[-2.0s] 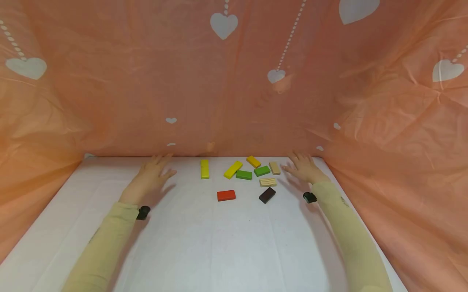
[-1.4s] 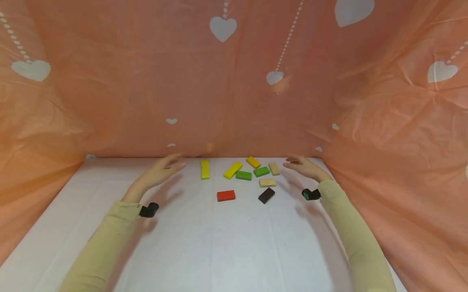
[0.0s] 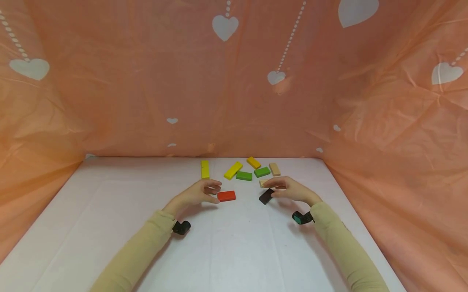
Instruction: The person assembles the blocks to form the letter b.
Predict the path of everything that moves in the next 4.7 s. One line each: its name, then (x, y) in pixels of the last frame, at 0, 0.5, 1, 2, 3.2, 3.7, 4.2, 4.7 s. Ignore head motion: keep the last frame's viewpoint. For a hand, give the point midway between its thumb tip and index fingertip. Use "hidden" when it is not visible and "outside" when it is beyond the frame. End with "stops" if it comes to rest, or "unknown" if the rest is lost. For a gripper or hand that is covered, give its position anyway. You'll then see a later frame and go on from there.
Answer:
red block: (227, 195) (227, 195) (227, 196) (227, 197) (224, 193) (215, 206) (216, 220) (215, 227)
dark brown block: (267, 196) (267, 196) (267, 196) (267, 197) (258, 192) (245, 189) (236, 194) (226, 201)
left hand: (217, 193) (221, 194) (221, 194) (222, 198) (217, 197) (210, 210) (211, 222) (210, 228)
right hand: (265, 191) (263, 193) (261, 194) (261, 195) (252, 188) (242, 184) (233, 189) (223, 195)

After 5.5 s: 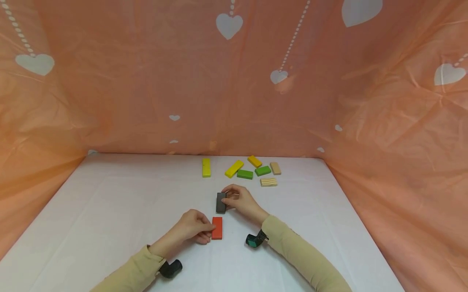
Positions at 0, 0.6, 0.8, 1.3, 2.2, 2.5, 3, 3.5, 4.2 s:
right hand: (219, 197) (217, 201) (217, 202) (216, 204) (215, 206) (215, 207) (216, 207) (215, 207) (219, 180)

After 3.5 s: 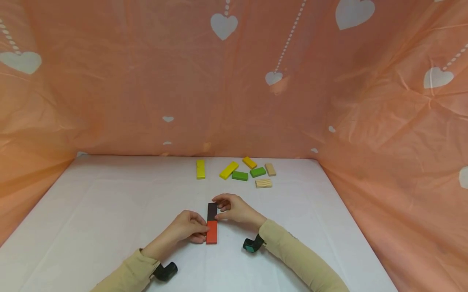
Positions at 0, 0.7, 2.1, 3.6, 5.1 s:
right hand: (210, 209) (213, 181) (194, 171) (205, 173) (201, 176)

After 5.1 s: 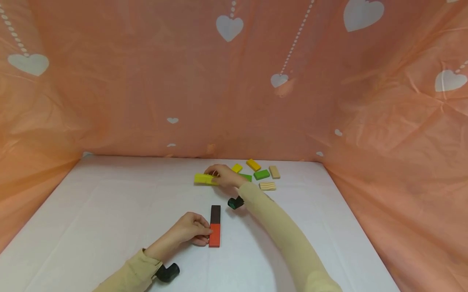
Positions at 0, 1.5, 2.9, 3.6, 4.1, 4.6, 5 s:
long yellow block: (205, 179) (222, 188) (216, 193) stops
right hand: (205, 177) (221, 183) (215, 189) (215, 191) (222, 185) (230, 181) (238, 176)

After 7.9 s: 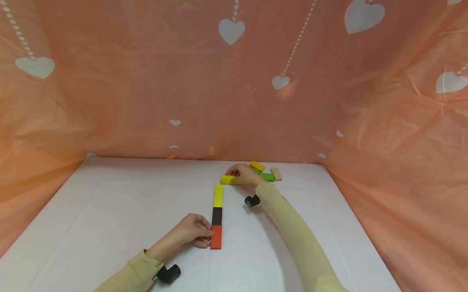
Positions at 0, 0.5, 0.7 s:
long yellow block: (231, 180) (230, 170) hidden
right hand: (225, 179) (227, 167) unknown

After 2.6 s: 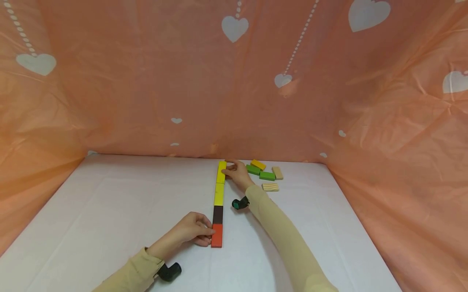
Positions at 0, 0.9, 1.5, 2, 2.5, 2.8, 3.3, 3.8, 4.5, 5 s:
right hand: (220, 166) (220, 170) (220, 171) (223, 166) (236, 161) (248, 163) (263, 171) (268, 183) (267, 186) (262, 183)

